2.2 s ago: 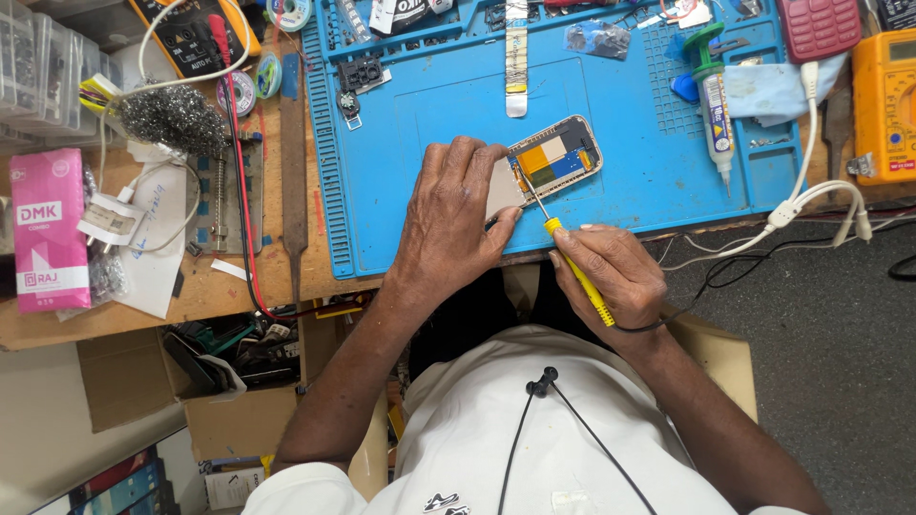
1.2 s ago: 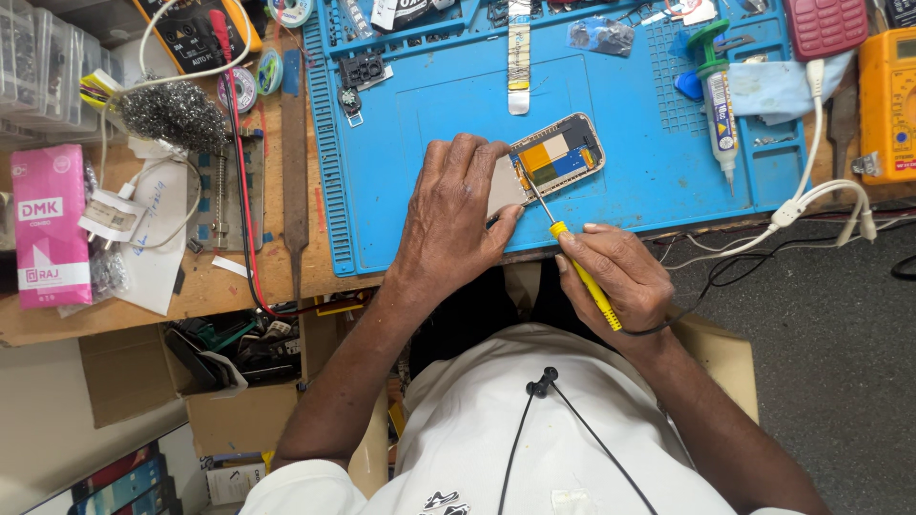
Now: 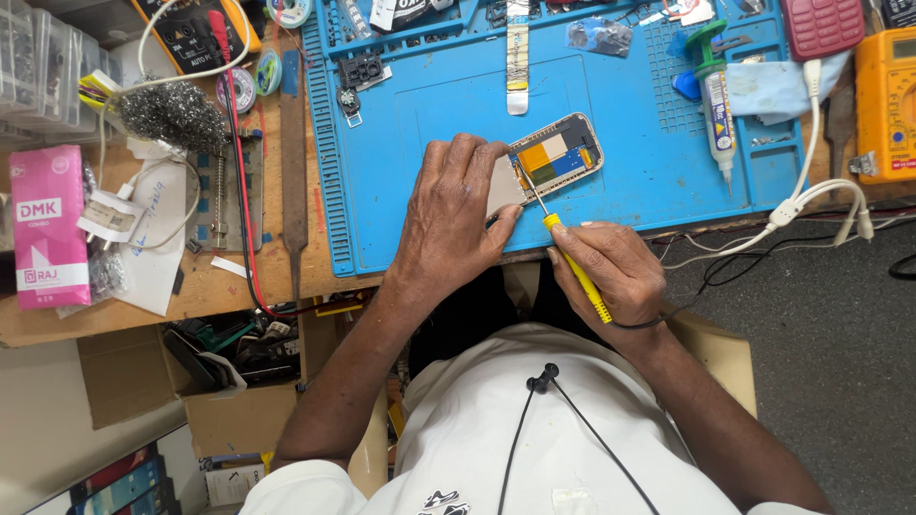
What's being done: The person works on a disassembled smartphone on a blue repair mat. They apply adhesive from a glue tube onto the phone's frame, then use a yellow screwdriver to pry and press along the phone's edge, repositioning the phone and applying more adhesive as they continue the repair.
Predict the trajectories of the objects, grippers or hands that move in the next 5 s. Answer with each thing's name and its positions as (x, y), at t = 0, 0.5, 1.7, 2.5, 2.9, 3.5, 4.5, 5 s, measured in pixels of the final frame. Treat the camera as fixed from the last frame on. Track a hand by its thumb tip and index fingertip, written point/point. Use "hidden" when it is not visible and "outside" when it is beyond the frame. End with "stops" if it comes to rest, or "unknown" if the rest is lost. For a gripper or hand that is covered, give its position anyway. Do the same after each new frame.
yellow-handled soldering iron (screwdriver-like tool): (567, 249) (578, 263) (599, 144) (605, 143) (581, 259) (568, 251) stops
left hand: (513, 211)/(501, 148) (514, 212)/(500, 148) (490, 211)/(477, 154) (490, 210)/(478, 152) (499, 205)/(483, 145) stops
right hand: (556, 251)/(554, 230) (567, 262)/(567, 242) (585, 152)/(582, 116) (591, 149)/(591, 111) (575, 247)/(572, 233) (559, 248)/(555, 229) stops

